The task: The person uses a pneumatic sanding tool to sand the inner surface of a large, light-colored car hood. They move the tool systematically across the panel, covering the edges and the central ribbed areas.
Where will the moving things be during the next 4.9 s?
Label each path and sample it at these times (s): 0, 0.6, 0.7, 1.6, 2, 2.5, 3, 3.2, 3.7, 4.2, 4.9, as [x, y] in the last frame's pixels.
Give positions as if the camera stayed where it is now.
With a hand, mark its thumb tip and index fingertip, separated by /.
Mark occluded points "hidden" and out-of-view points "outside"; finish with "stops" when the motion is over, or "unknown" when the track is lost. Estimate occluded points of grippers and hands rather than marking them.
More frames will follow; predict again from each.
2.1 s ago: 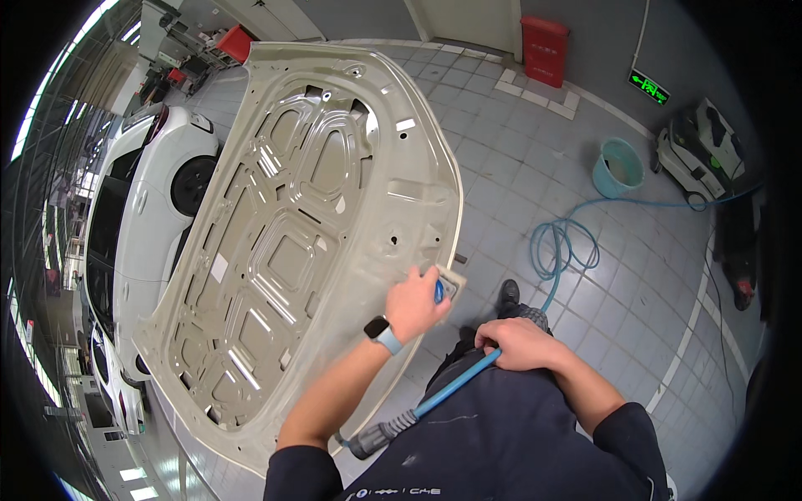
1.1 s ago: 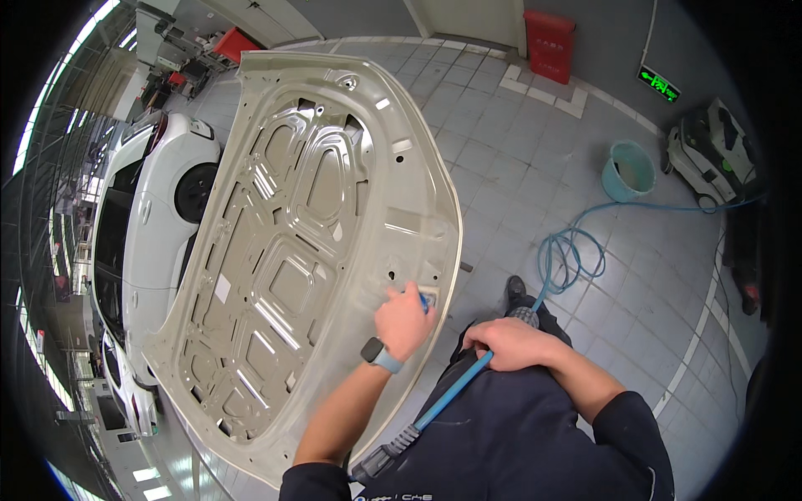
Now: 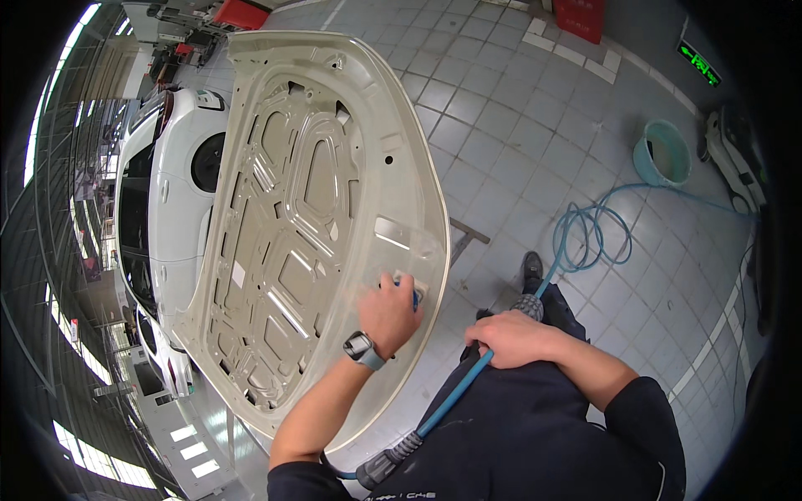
blue and grey pneumatic sander: [412, 292] [421, 296] [419, 278] [435, 222] [431, 220] [426, 208] [398, 217] [383, 254] [398, 249] [385, 233] [402, 246]
blue air hose: [466, 380] [466, 373] [466, 375] [442, 338] [464, 298] [499, 236] [518, 222] [501, 222] [436, 315] [412, 343] [400, 340]
left hand: [416, 306]/[405, 290] [427, 304]/[412, 288] [425, 287]/[410, 272] [440, 241]/[422, 223] [440, 234]/[417, 221] [434, 215]/[412, 204] [409, 220]/[385, 214] [391, 260]/[370, 250] [402, 264]/[389, 246] [389, 246]/[376, 230] [401, 260]/[392, 242]
right hand: [492, 357]/[474, 344] [485, 351]/[474, 342] [484, 352]/[473, 344] [462, 319]/[447, 306] [478, 276]/[464, 269] [508, 212]/[453, 185] [523, 200]/[503, 201] [519, 205]/[491, 215] [463, 297]/[462, 295] [431, 339]/[426, 332] [416, 338]/[402, 330]

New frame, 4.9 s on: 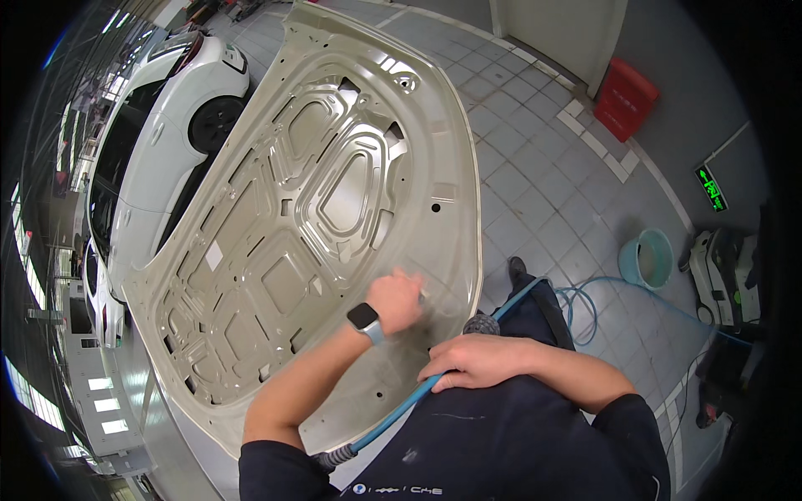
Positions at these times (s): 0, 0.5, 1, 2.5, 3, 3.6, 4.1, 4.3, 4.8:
blue and grey pneumatic sander: [417, 292] [381, 289] [440, 206] [435, 222] [450, 234] [441, 122] [447, 199] [448, 159] [426, 94]
blue air hose: [419, 392] [424, 378] [462, 347] [550, 261] [536, 252] [522, 253] [459, 264] [454, 228] [467, 170]
left hand: [414, 306]/[408, 285] [382, 295]/[368, 280] [443, 217]/[425, 203] [433, 226]/[413, 212] [457, 236]/[434, 226] [442, 134]/[429, 114] [450, 216]/[450, 207] [444, 173]/[450, 165] [415, 107]/[429, 92]
right hand: [438, 394]/[421, 383] [441, 383]/[428, 372] [477, 340]/[468, 334] [563, 244]/[549, 254] [550, 228]/[537, 242] [539, 252]/[512, 224] [473, 256]/[471, 192] [468, 226]/[472, 178] [485, 173]/[478, 181]

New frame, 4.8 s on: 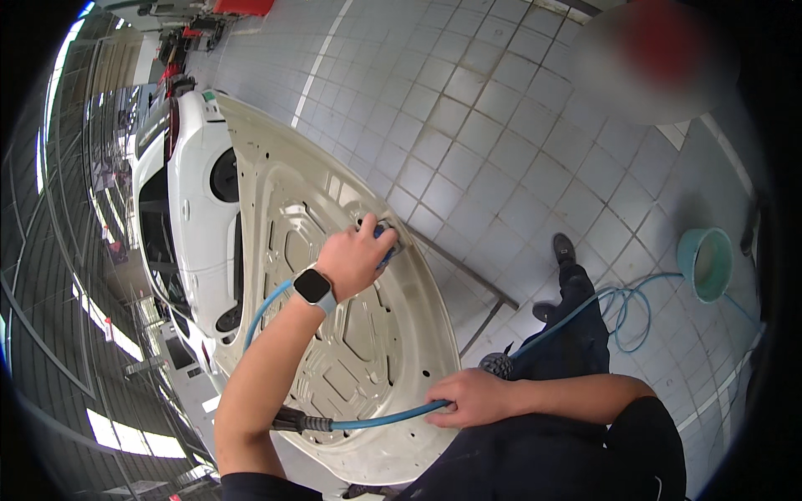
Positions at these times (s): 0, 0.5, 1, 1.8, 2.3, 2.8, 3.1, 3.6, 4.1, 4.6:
blue and grey pneumatic sander: [386, 240] [430, 316] [445, 386] [445, 423] [439, 339] [450, 397] [445, 424] [462, 423] [446, 328] [392, 217]
blue air hose: [420, 411] [413, 468] [414, 493] [417, 498] [423, 486] outside outside outside [475, 473] [505, 417]
left hand: [378, 267]/[388, 239] [419, 338]/[434, 323] [432, 405]/[446, 395] [437, 435]/[450, 429] [424, 357]/[443, 340] [440, 411]/[452, 403] [442, 436]/[448, 430] [465, 435]/[458, 424] [451, 344]/[442, 325] [402, 232]/[380, 212]
right hand: [431, 422]/[435, 408] [421, 478]/[431, 466] outside/[433, 489] outside/[437, 492] [430, 496]/[440, 484] outside/[451, 495] outside/[457, 500] outside/[464, 496] [487, 478]/[492, 463] [522, 420]/[525, 403]

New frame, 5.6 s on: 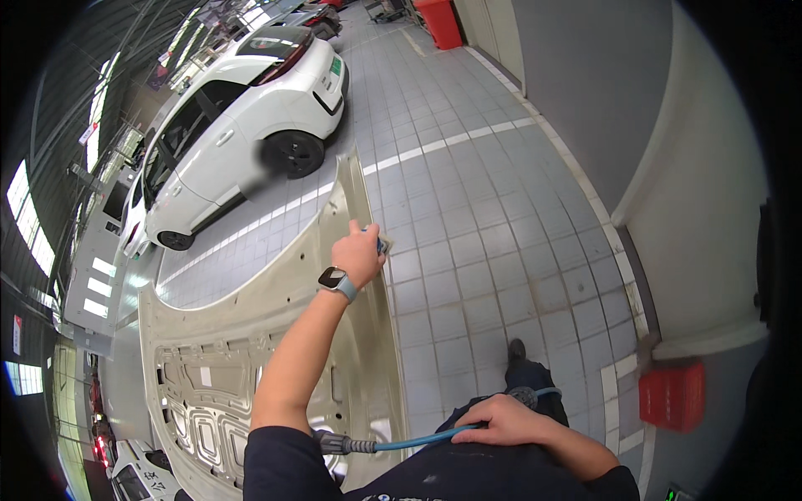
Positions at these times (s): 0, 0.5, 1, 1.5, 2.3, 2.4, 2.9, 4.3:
blue and grey pneumatic sander: [378, 243] [359, 171] [352, 152] [372, 236] [339, 162] [340, 151] [339, 158] [350, 149]
blue air hose: [441, 436] [444, 302] [414, 243] [428, 219] [408, 194] [398, 188] [382, 186] [361, 197]
left hand: [379, 258]/[371, 237] [362, 182]/[353, 168] [357, 162]/[348, 150] [386, 236]/[362, 234] [343, 160]/[336, 162] [344, 151]/[338, 149] [342, 157]/[338, 154] [350, 149]/[354, 148]
right hand: [457, 444]/[456, 433] [459, 299]/[456, 302] [423, 236]/[422, 243] [430, 204]/[430, 220] [421, 182]/[417, 194] [410, 177]/[406, 189] [394, 177]/[391, 191] [382, 197]/[362, 194]

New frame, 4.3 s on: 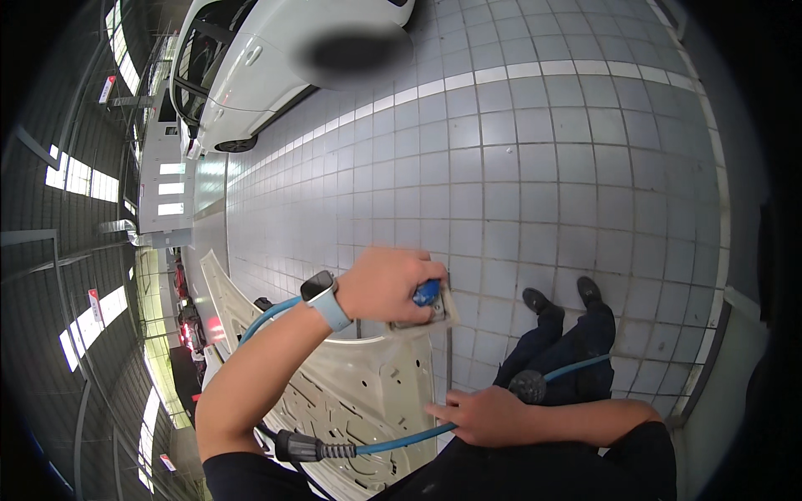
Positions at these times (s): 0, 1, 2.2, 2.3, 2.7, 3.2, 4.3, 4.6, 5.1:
blue and grey pneumatic sander: [427, 303] [443, 316] [439, 306] [437, 313] [422, 320] [432, 305] [419, 340] [421, 378] [422, 341]
blue air hose: [427, 433] [425, 436] [433, 438] [435, 437] [437, 438] [451, 433] [516, 432] [499, 424] [488, 418]
left hand: [427, 312]/[437, 285] [439, 324]/[448, 295] [441, 321]/[445, 291] [439, 323]/[444, 293] [419, 330]/[427, 298] [427, 311]/[431, 284] [416, 333]/[407, 321] [419, 373]/[415, 359] [422, 345]/[412, 323]
right hand: [457, 431]/[433, 408] [457, 425]/[438, 414] [466, 422]/[435, 412] [467, 422]/[435, 411] [469, 422]/[437, 409] [473, 423]/[441, 407] [496, 417]/[506, 406] [478, 417]/[483, 390] [469, 407]/[481, 391]

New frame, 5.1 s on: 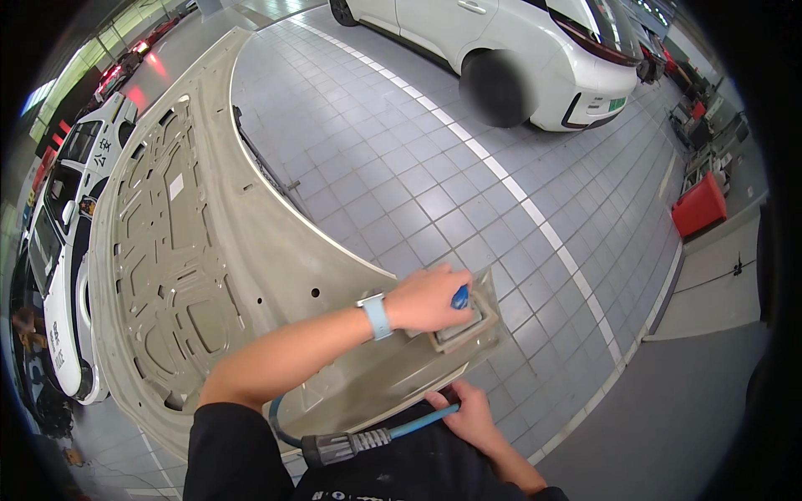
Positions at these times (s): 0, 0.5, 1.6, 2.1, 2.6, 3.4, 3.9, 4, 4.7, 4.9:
blue and grey pneumatic sander: [460, 316] [370, 374] [393, 352] [355, 378] [336, 389] [334, 400] [253, 439] [246, 444] [300, 411] [266, 434]
blue air hose: [431, 417] [416, 437] [412, 443] [396, 454] [367, 461] [326, 485] [302, 488] [299, 490] outside [289, 498]
left hand: [465, 319]/[458, 295] [377, 370]/[365, 351] [404, 341]/[380, 337] [362, 372]/[347, 359] [337, 391]/[332, 375] [335, 402]/[331, 381] [258, 442]/[257, 426] [249, 446]/[249, 431] [305, 419]/[299, 396] [273, 443]/[266, 419]
right hand: [425, 397]/[436, 390] [412, 421]/[425, 391] [409, 427]/[417, 406] [400, 439]/[391, 422] [380, 453]/[375, 428] [334, 480]/[334, 465] [313, 480]/[311, 473] [305, 486]/[309, 481] outside outside

